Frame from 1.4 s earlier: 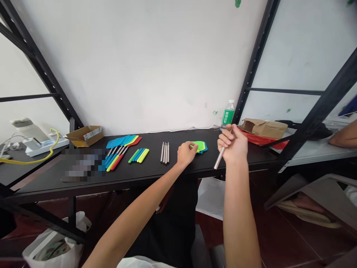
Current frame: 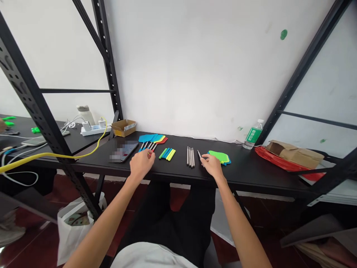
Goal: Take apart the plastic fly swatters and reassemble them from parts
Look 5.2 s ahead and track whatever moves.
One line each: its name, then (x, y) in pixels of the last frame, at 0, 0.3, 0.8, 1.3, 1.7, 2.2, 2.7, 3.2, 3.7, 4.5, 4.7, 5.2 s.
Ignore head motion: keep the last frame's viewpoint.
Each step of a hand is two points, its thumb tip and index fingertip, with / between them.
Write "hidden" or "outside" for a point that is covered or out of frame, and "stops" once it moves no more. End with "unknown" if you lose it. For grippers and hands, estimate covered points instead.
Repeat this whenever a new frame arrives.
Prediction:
red swatter head: (164, 140) (164, 140) (164, 140) (164, 140) (164, 136) (166, 130) (171, 125) (172, 125) (171, 128) (174, 128) (172, 129) (170, 128)
red handle grip: (151, 154) (151, 154) (151, 154) (153, 152) (156, 150) (158, 146) (163, 146) (165, 147) (163, 153) (162, 154) (161, 153) (157, 153)
metal rod of red swatter: (155, 147) (155, 147) (155, 147) (155, 147) (159, 144) (162, 138) (166, 136) (168, 137) (167, 140) (169, 142) (167, 142) (164, 142)
left hand: (156, 155)/(156, 157) (147, 156)/(144, 157) (152, 157)/(145, 158) (150, 156)/(146, 158) (155, 153)/(150, 159) (155, 148)/(155, 156) (160, 147)/(158, 157) (162, 150)/(161, 159) (162, 154)/(161, 163) (161, 157)/(161, 166) (160, 156)/(160, 165) (157, 155)/(157, 165)
right hand: (203, 159)/(201, 157) (198, 160)/(198, 159) (197, 160)/(197, 159) (197, 160)/(196, 160) (198, 160)/(197, 160) (197, 159)/(196, 158) (197, 159)/(195, 158) (192, 161)/(192, 155) (182, 164)/(181, 161) (186, 160)/(186, 156) stops

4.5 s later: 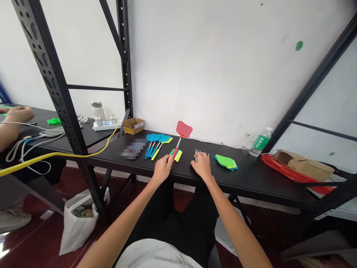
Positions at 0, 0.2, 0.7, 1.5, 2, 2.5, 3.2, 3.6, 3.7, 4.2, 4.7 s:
bunch of metal rods: (201, 157) (201, 157) (197, 156) (197, 159) (194, 158) (196, 157) stops
right hand: (195, 161)/(194, 158) (195, 160)/(196, 155) (195, 161)/(194, 156) (200, 156)/(199, 153) (194, 159)/(196, 154) (196, 162)/(194, 154) (195, 161)/(194, 155) (195, 159)/(195, 155) (196, 159)/(195, 155) (202, 153)/(201, 151) (195, 158)/(199, 152)

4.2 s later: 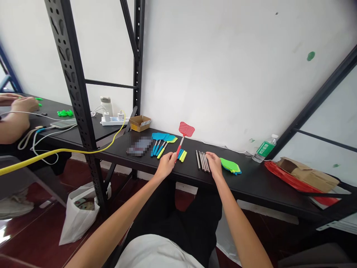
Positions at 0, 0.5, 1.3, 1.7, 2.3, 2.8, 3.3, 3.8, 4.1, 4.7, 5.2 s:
bunch of metal rods: (203, 161) (203, 159) (198, 157) (197, 158) (191, 159) stops
red swatter head: (186, 130) (187, 128) (187, 129) (186, 129) (186, 129) (241, 152) (257, 155) (268, 150) (275, 147) (284, 150) (283, 157)
red handle grip: (178, 152) (179, 151) (179, 151) (179, 151) (179, 153) (203, 171) (217, 178) (224, 179) (233, 182) (229, 182) (208, 171)
metal rod of red swatter: (182, 141) (183, 140) (182, 141) (182, 141) (181, 142) (219, 163) (230, 167) (238, 166) (244, 167) (245, 169) (234, 166)
left hand: (177, 153)/(174, 162) (178, 153)/(175, 162) (178, 154)/(175, 163) (177, 154)/(175, 163) (177, 154)/(174, 163) (201, 175)/(197, 174) (215, 182)/(202, 190) (219, 177)/(210, 193) (229, 187)/(222, 202) (220, 184)/(214, 201) (201, 171)/(195, 182)
right hand: (207, 155)/(206, 153) (200, 159)/(204, 154) (196, 162)/(197, 154) (196, 160)/(198, 154) (198, 157)/(199, 153) (222, 152)/(221, 153) (239, 149)/(234, 156) (248, 149)/(246, 155) (254, 149)/(252, 153) (261, 148)/(258, 154) (252, 148)/(250, 153)

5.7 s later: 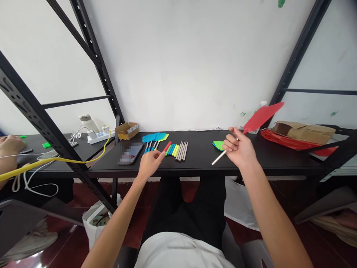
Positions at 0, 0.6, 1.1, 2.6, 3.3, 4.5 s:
red swatter head: (262, 117) (231, 117) (228, 118) (169, 140) (166, 137) (145, 132)
metal rod of red swatter: (225, 152) (218, 157) (219, 157) (194, 196) (187, 180) (187, 151)
left hand: (166, 153)/(164, 161) (165, 157)/(159, 159) (163, 157)/(162, 158) (178, 159)/(184, 164) (175, 150)/(175, 163) (154, 142)/(160, 146)
right hand: (233, 127)/(232, 131) (218, 135)/(218, 135) (222, 136)/(220, 135) (183, 162)/(186, 172) (175, 159)/(177, 168) (190, 143)/(191, 140)

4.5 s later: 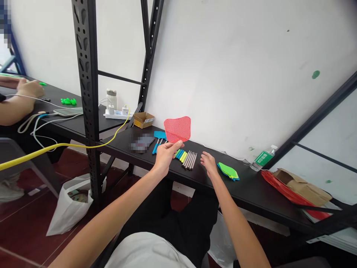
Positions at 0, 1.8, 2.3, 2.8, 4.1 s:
red swatter head: (177, 130) hidden hidden (245, 165) (245, 165)
yellow swatter head: (180, 140) (180, 140) (175, 133) (195, 129) (251, 176)
yellow handle grip: hidden (165, 151) (165, 148) (176, 144) (204, 162)
metal rod of yellow swatter: (169, 144) (169, 144) (169, 141) (183, 137) (220, 168)
left hand: (183, 142)/(183, 147) (165, 154)/(159, 156) (165, 150)/(158, 154) (172, 145)/(170, 154) (196, 160)/(192, 162)

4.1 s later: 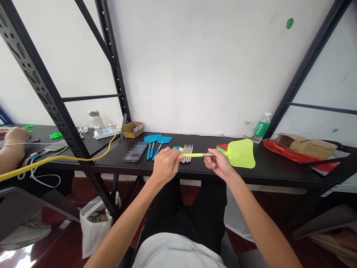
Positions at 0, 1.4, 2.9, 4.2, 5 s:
yellow swatter head: (241, 153) (221, 129) (182, 141) (169, 132) (97, 114)
yellow handle grip: (191, 155) (164, 154) (159, 154) stops
metal rod of yellow swatter: (212, 154) (224, 163) (202, 187) hidden (199, 157)
left hand: (182, 155)/(181, 158) (164, 156)/(162, 155) (190, 155)/(193, 163) (178, 149)/(178, 157) (107, 126)/(114, 129)
right hand: (207, 150)/(212, 163) (221, 143)/(215, 146) (190, 160)/(194, 168) (175, 156)/(178, 166) (193, 140)/(195, 139)

